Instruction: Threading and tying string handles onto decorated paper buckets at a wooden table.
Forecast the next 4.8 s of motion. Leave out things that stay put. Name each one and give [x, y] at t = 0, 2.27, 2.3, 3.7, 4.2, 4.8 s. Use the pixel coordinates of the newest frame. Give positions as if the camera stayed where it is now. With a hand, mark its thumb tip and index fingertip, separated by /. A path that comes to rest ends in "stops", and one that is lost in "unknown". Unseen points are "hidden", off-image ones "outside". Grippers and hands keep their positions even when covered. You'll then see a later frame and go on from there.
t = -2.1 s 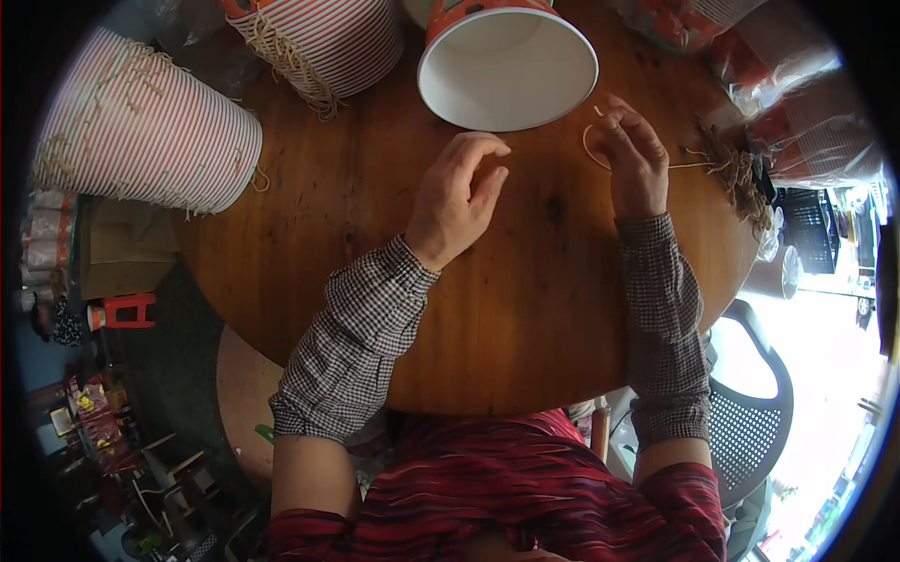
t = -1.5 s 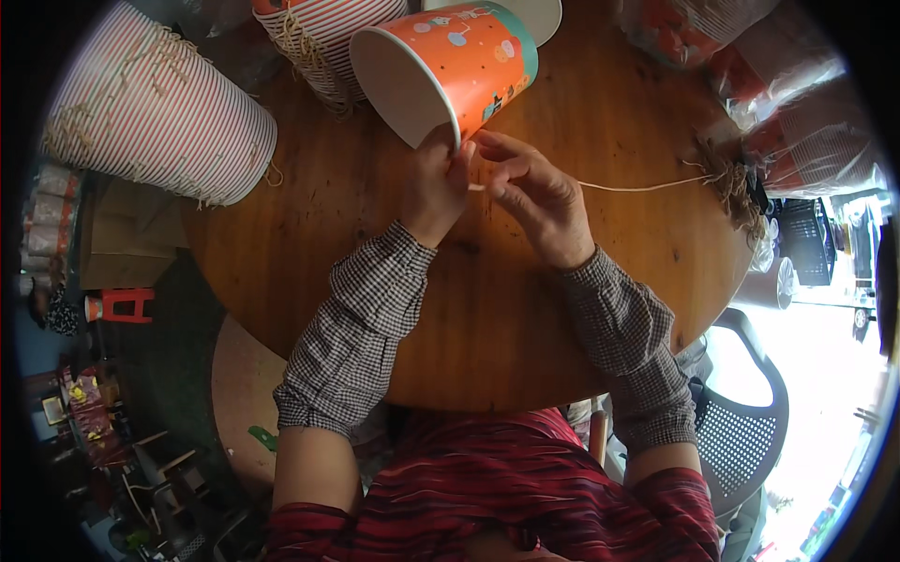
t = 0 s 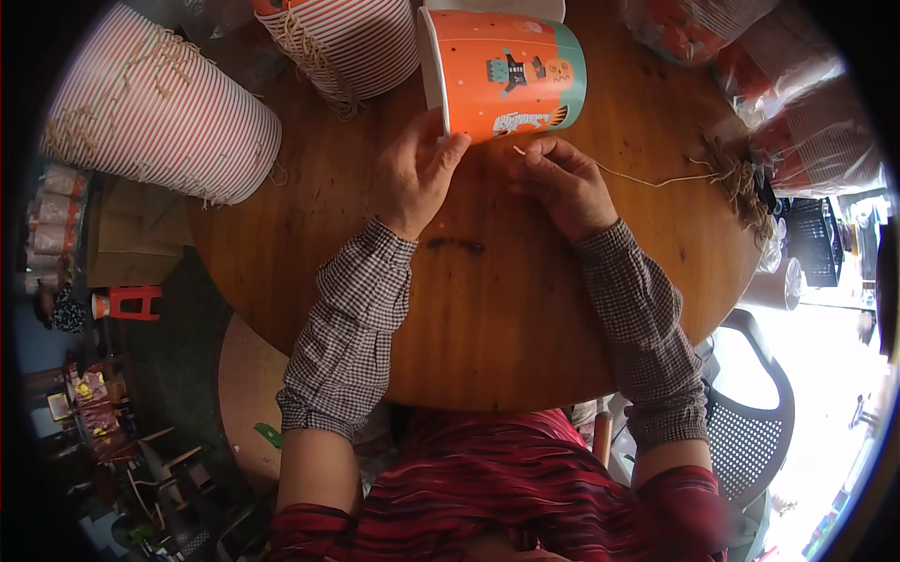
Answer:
orange and teal decorated paper bucket: [502, 73] [488, 74] [497, 73] [461, 78] [461, 69] [487, 103]
piece of tan string: [613, 171] [634, 175] [634, 176] [629, 178] [632, 176] [650, 187]
left hand: [466, 131]/[446, 110] [451, 143]/[443, 128] [444, 143]/[438, 132] [461, 146]/[451, 134] [471, 153]/[461, 141] [517, 179]/[523, 154]
right hand: [534, 155]/[527, 152] [561, 134]/[553, 133] [561, 133]/[553, 132] [547, 150]/[541, 148] [549, 149]/[541, 149] [575, 134]/[567, 137]

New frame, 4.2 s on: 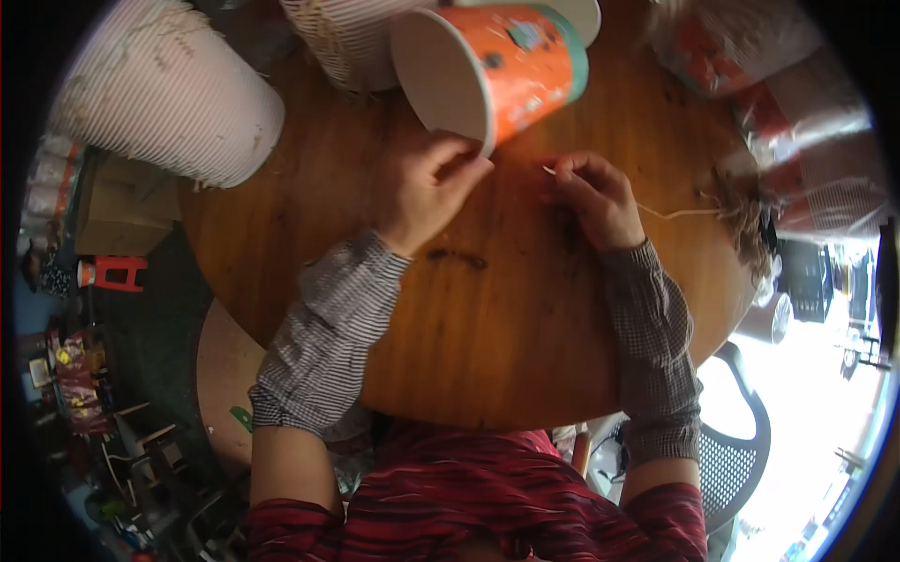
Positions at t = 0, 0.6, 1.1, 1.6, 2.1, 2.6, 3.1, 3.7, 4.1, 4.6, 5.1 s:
orange and teal decorated paper bucket: [488, 74] [511, 115] [512, 90] [525, 76] [493, 81] [500, 89] [484, 90] [553, 118] [547, 117] [530, 100] [525, 105]
piece of tan string: [645, 209] [662, 223] [658, 221] [653, 213] [657, 217] [654, 215] [652, 215] [618, 213] [614, 235] [628, 227] [627, 227]
left hand: [486, 165]/[477, 151] [530, 198]/[540, 174] [517, 191]/[522, 167] [492, 153]/[474, 144] [482, 152]/[470, 137] [484, 152]/[475, 129] [445, 142]/[442, 118] [471, 145]/[488, 132] [480, 157]/[490, 144] [498, 167]/[492, 156] [508, 177]/[508, 164]
right hand: [566, 170]/[557, 169] [594, 158]/[585, 161] [589, 159]/[580, 158] [580, 157]/[572, 154] [588, 156]/[581, 152] [584, 155]/[576, 148] [585, 149]/[575, 146] [514, 224]/[528, 218] [514, 221]/[516, 212] [543, 176]/[544, 173] [547, 175]/[541, 168]

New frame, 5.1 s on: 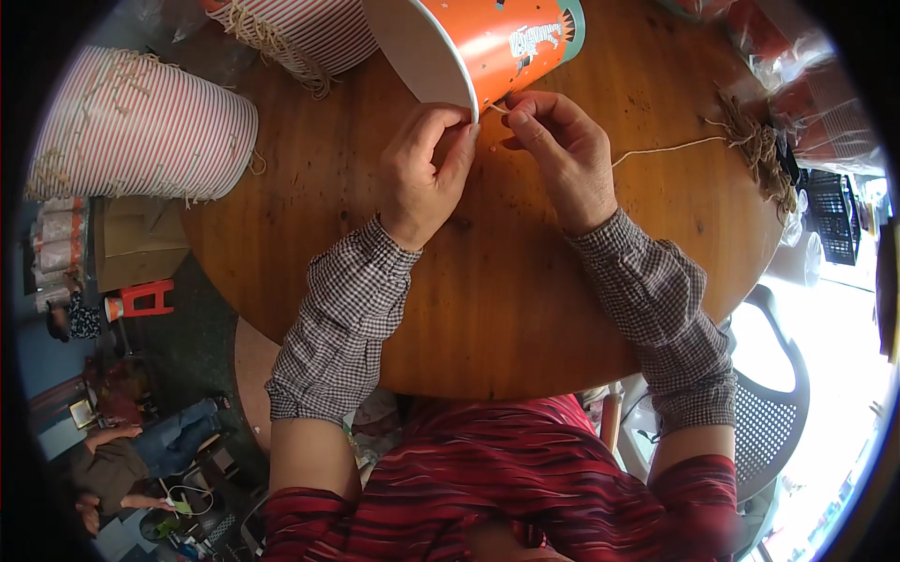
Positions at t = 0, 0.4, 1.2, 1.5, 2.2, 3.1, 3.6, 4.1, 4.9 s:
orange and teal decorated paper bucket: [474, 48] [473, 49] [438, 41] [401, 55] [393, 44] [411, 39] [414, 42] [421, 44] [422, 45]
piece of tan string: [620, 159] [618, 159] [623, 155] [584, 131] [573, 137] [538, 101] [558, 71] [546, 121] [571, 131]
left hand: [473, 126]/[470, 113] [480, 130]/[479, 119] [479, 112]/[481, 105] [521, 142]/[522, 134] [509, 118]/[513, 103] [510, 82]/[509, 83] [508, 87]/[509, 87] [517, 92]/[519, 90] [508, 81]/[519, 100]
right hand: [518, 116]/[512, 111] [515, 115]/[512, 112] [524, 120]/[519, 107] [520, 139]/[506, 105] [520, 151]/[518, 138] [542, 124]/[539, 122] [563, 102]/[547, 80] [560, 101]/[557, 95] [585, 102]/[583, 94]

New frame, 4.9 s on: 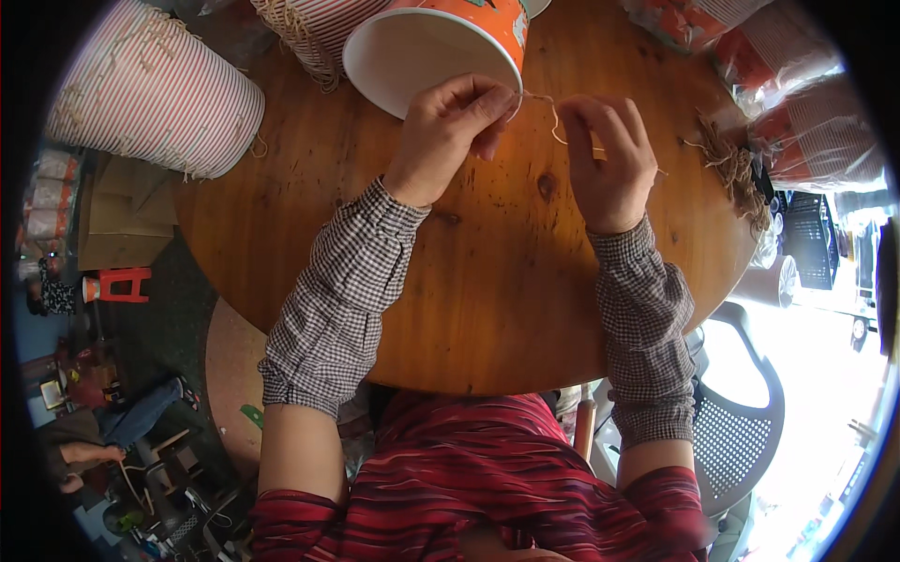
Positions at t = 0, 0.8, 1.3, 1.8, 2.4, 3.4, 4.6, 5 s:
piece of tan string: [558, 138] [550, 148] [542, 150] [543, 145] [543, 152] [536, 159] [532, 146] [531, 131]
left hand: [508, 90]/[515, 108] [538, 127]/[541, 123] [523, 111]/[527, 112] [516, 108]/[518, 104] [524, 116]/[528, 111] [523, 121]/[535, 126] [511, 117]/[526, 111] [517, 120]/[526, 115]
right hand: [573, 113]/[572, 106] [549, 118]/[546, 107] [539, 120]/[538, 115] [538, 125]/[544, 120] [541, 122]/[544, 116] [540, 126]/[540, 119] [542, 118]/[537, 129] [539, 117]/[534, 130]

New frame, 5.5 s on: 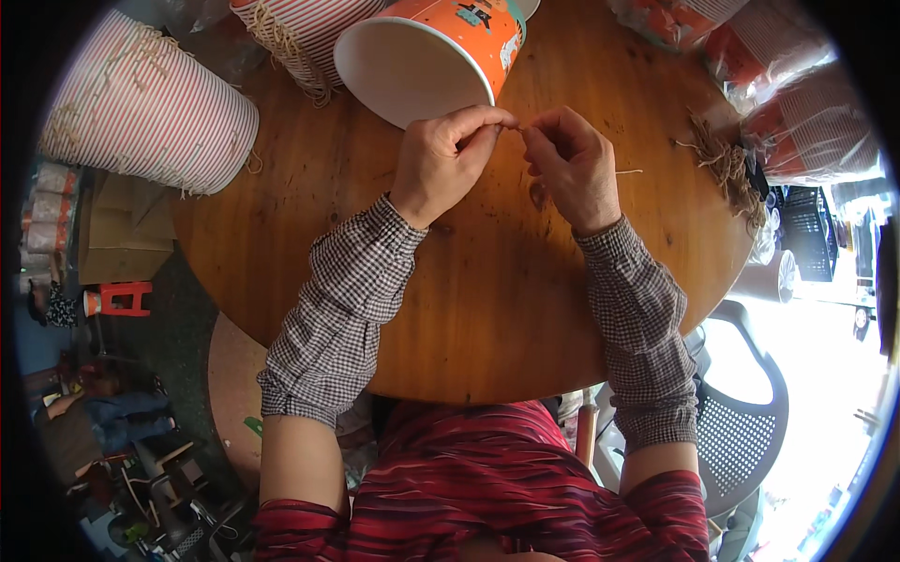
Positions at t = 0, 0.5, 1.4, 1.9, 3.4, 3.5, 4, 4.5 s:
orange and teal decorated paper bucket: [427, 56] [423, 56] [466, 64] [447, 67] [431, 38] [434, 34] [473, 36] [545, 51]
piece of tan string: [520, 131] [515, 131] [528, 138] [530, 139] [449, 224] [445, 230] [456, 231] [534, 104]
left hand: [499, 123]/[509, 118] [502, 132]/[493, 123] [508, 142]/[513, 141] [519, 143]/[520, 144] [465, 112]/[478, 113] [459, 104]/[470, 107] [490, 102]/[496, 105] [438, 66]/[443, 71]
right hand: [531, 131]/[533, 136] [526, 139]/[534, 138] [535, 140]/[544, 139] [540, 129]/[552, 133] [460, 264]/[465, 257] [458, 281]/[461, 277] [463, 271]/[458, 271] [699, 172]/[670, 196]

